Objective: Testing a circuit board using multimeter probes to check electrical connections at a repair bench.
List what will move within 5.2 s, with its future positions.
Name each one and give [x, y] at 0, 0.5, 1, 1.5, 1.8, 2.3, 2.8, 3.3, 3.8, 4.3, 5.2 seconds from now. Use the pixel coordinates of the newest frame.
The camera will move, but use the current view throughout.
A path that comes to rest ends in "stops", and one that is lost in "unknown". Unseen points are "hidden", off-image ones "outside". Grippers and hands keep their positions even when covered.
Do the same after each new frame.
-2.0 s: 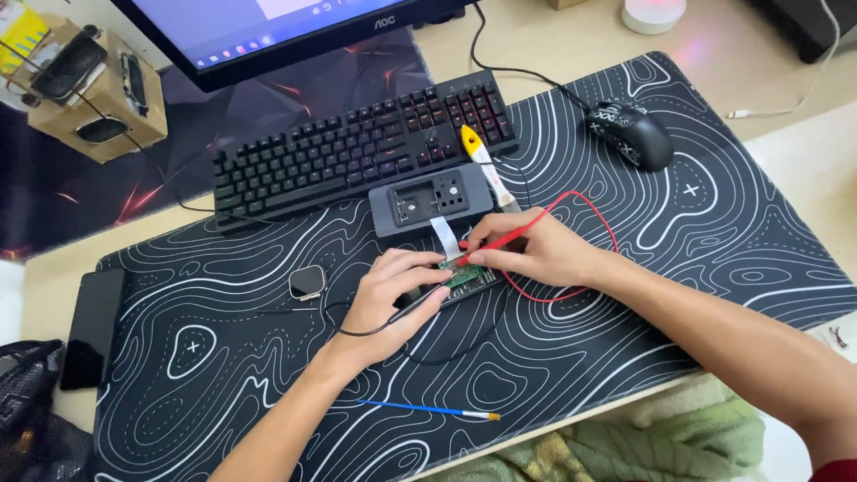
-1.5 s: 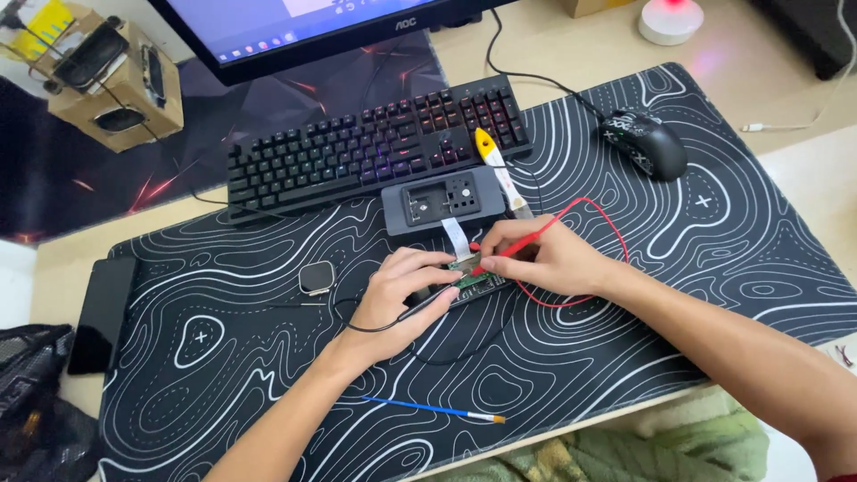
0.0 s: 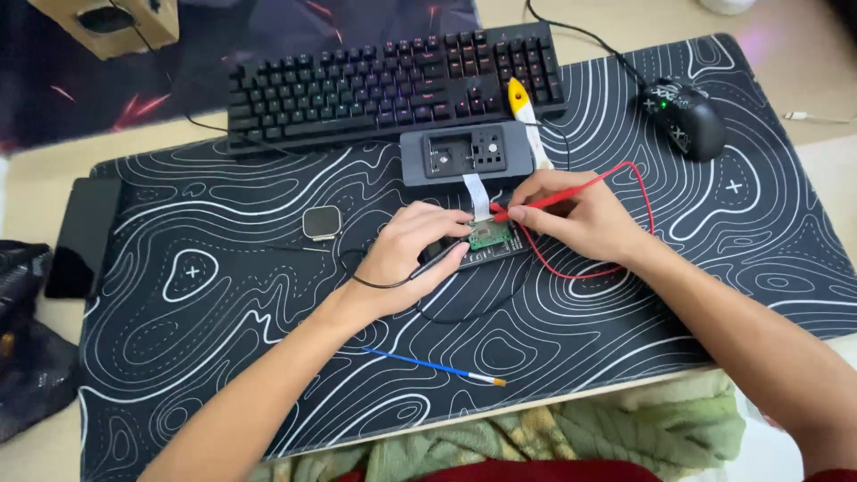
black multimeter probe: [435, 258] [434, 258] [444, 250] [446, 247] [443, 248] [442, 251] [441, 251] [443, 251] [447, 249] [442, 252] [446, 244]

